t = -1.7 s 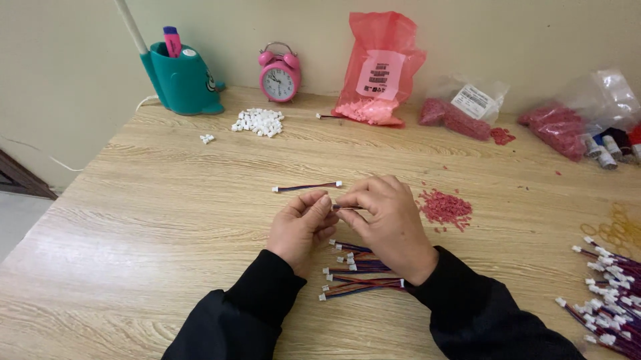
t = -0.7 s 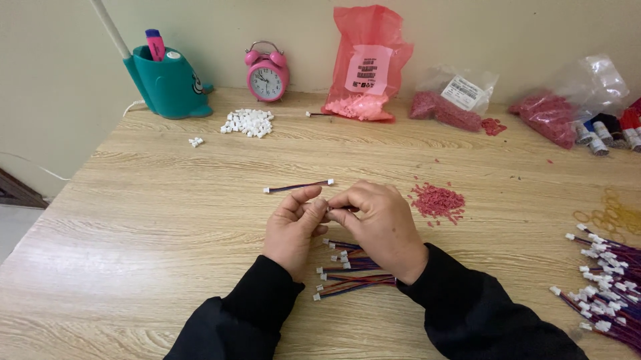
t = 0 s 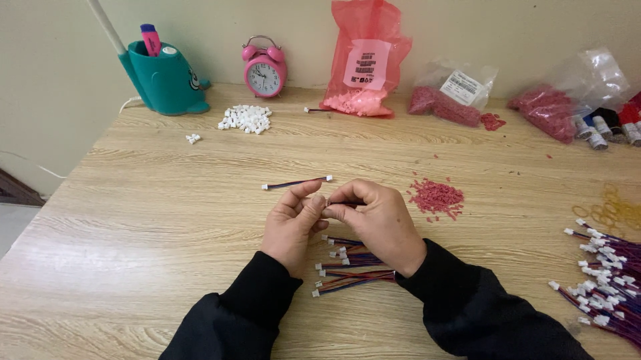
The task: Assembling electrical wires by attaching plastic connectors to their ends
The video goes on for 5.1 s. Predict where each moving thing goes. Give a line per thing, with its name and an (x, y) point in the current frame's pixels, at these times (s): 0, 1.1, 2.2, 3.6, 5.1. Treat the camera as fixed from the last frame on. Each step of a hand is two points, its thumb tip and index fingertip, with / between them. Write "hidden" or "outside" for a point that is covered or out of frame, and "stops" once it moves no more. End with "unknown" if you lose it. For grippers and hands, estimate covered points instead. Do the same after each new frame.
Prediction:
short multicolored wire with white connectors: (343, 203) (338, 202) (314, 193) stops
short multicolored wire with white connectors: hidden hidden (363, 216) (324, 200) (326, 202)
left hand: (320, 197)/(318, 187) (319, 191)/(312, 174) (322, 209)/(326, 207) (309, 195)/(312, 193) (315, 199)/(312, 177)
right hand: (327, 209)/(329, 200) (329, 203)/(320, 193) (417, 170)/(421, 171) (335, 191)/(332, 180) (327, 205)/(322, 201)

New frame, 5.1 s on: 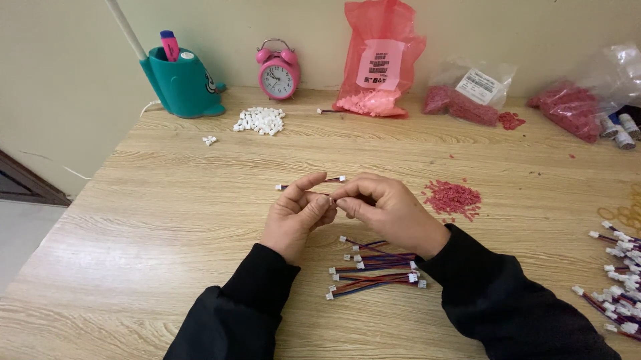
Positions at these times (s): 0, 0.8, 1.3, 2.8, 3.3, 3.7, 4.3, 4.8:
short multicolored wire with white connectors: (338, 201) (316, 184) (323, 185) stops
short multicolored wire with white connectors: (377, 244) hidden hidden (366, 226) (368, 230) (371, 227) (343, 206) (340, 200)
left hand: (326, 198)/(323, 177) (301, 186)/(294, 175) (344, 221)/(347, 215) (330, 217)/(337, 216) (331, 216)/(339, 217) (337, 209)/(332, 228) (327, 205)/(326, 193) (324, 199)/(319, 188)
right hand: (338, 203)/(333, 200) (342, 222)/(349, 218) (347, 232)/(351, 229) (478, 142)/(477, 150) (456, 142)/(458, 141) (453, 125)/(453, 137) (342, 199)/(339, 185) (334, 205)/(330, 196)

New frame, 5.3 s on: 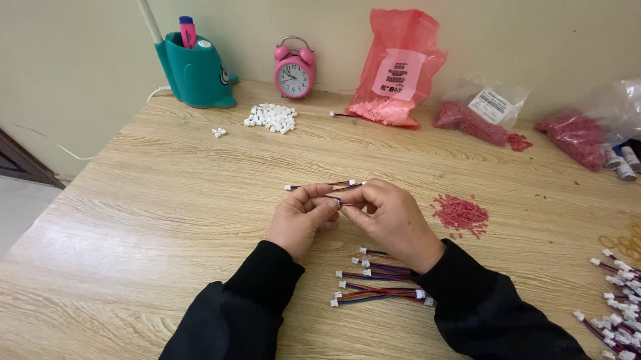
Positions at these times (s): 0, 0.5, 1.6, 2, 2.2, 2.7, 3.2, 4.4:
short multicolored wire with white connectors: (352, 204) (354, 204) (351, 206) (331, 185) stops
short multicolored wire with white connectors: (381, 253) (381, 253) (381, 253) (371, 248) (365, 232) (377, 217) (373, 218) (370, 226)
left hand: (335, 203)/(329, 190) (337, 206)/(331, 192) (338, 205)/(333, 189) (312, 192)/(304, 174) (353, 223)/(353, 211) (337, 210)/(341, 208) (336, 213)/(339, 210) (334, 214)/(340, 213)
right hand: (346, 209)/(342, 201) (342, 208)/(343, 196) (345, 209)/(337, 204) (367, 253)/(380, 247) (362, 235)/(372, 234) (478, 183)/(483, 188) (471, 198)/(476, 202) (476, 182)/(474, 188)

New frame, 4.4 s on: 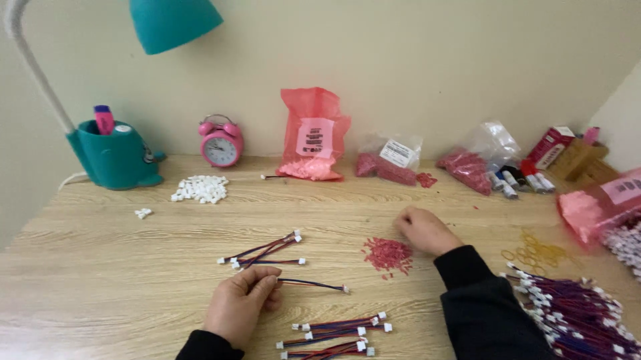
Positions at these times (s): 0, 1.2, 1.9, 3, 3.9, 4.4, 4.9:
short multicolored wire with white connectors: (311, 283) (284, 268) (291, 274) (289, 274) (272, 254) stops
short multicolored wire with white connectors: (340, 322) (340, 322) (340, 322) (340, 322) (310, 304) (317, 291) (308, 297)
left hand: (274, 278)/(281, 276) (274, 269)/(271, 256) (277, 274)/(270, 256) (280, 275)/(276, 257) (300, 303)/(303, 289) (277, 275)/(283, 279) (274, 272)/(279, 275)
right hand: (400, 221)/(401, 227) (294, 269)/(289, 256) (280, 277)/(277, 272) (288, 280)/(279, 273) (308, 311)/(320, 309) (377, 223)/(377, 220) (365, 236)/(366, 237)

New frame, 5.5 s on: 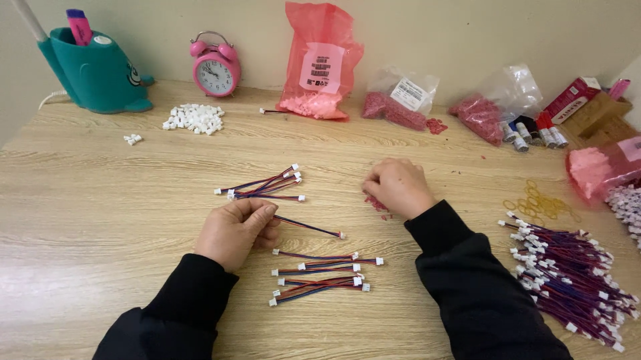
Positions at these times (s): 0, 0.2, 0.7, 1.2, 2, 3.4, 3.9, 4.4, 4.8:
short multicolored wire with white connectors: (306, 226) (307, 226) (311, 226) (308, 218) (283, 200) (289, 203) (290, 207) stops
left hand: (272, 207)/(275, 209) (273, 208)/(276, 210) (275, 212)/(279, 208) (272, 208)/(276, 201) (265, 201)/(261, 188) (272, 203)/(267, 182) (277, 203)/(275, 184) (271, 201)/(267, 179) (273, 202)/(269, 181)
right hand: (364, 183)/(366, 186) (355, 175)/(357, 175) (346, 184)/(351, 185) (294, 201)/(298, 188) (271, 203)/(266, 199) (283, 207)/(273, 201) (280, 209)/(269, 204) stops

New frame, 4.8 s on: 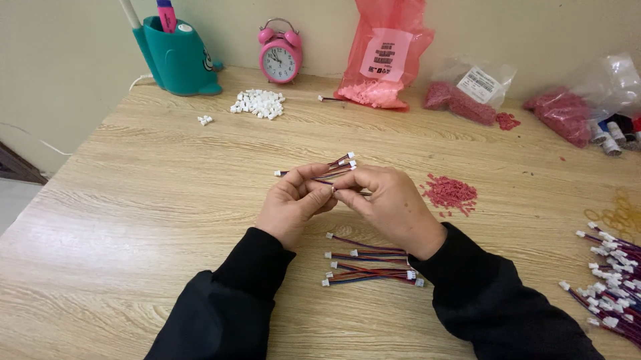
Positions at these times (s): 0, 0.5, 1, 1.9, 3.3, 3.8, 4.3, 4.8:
short multicolored wire with white connectors: (353, 192) (350, 192) (350, 192) (348, 193) (329, 195) stops
short multicolored wire with white connectors: (367, 246) (367, 246) (367, 246) (367, 246) (337, 213) (352, 209) (352, 220) (354, 216)
left hand: (330, 187)/(326, 167) (329, 189)/(326, 168) (330, 188)/(328, 170) (332, 187)/(333, 167) (323, 204)/(325, 195) (313, 205)/(312, 200) stops
right hand: (338, 192)/(330, 189) (334, 192)/(326, 187) (334, 189)/(326, 187) (336, 190)/(321, 184) (346, 210)/(347, 205) (419, 186)/(426, 186) (426, 174)/(430, 179) (441, 201)/(439, 194)

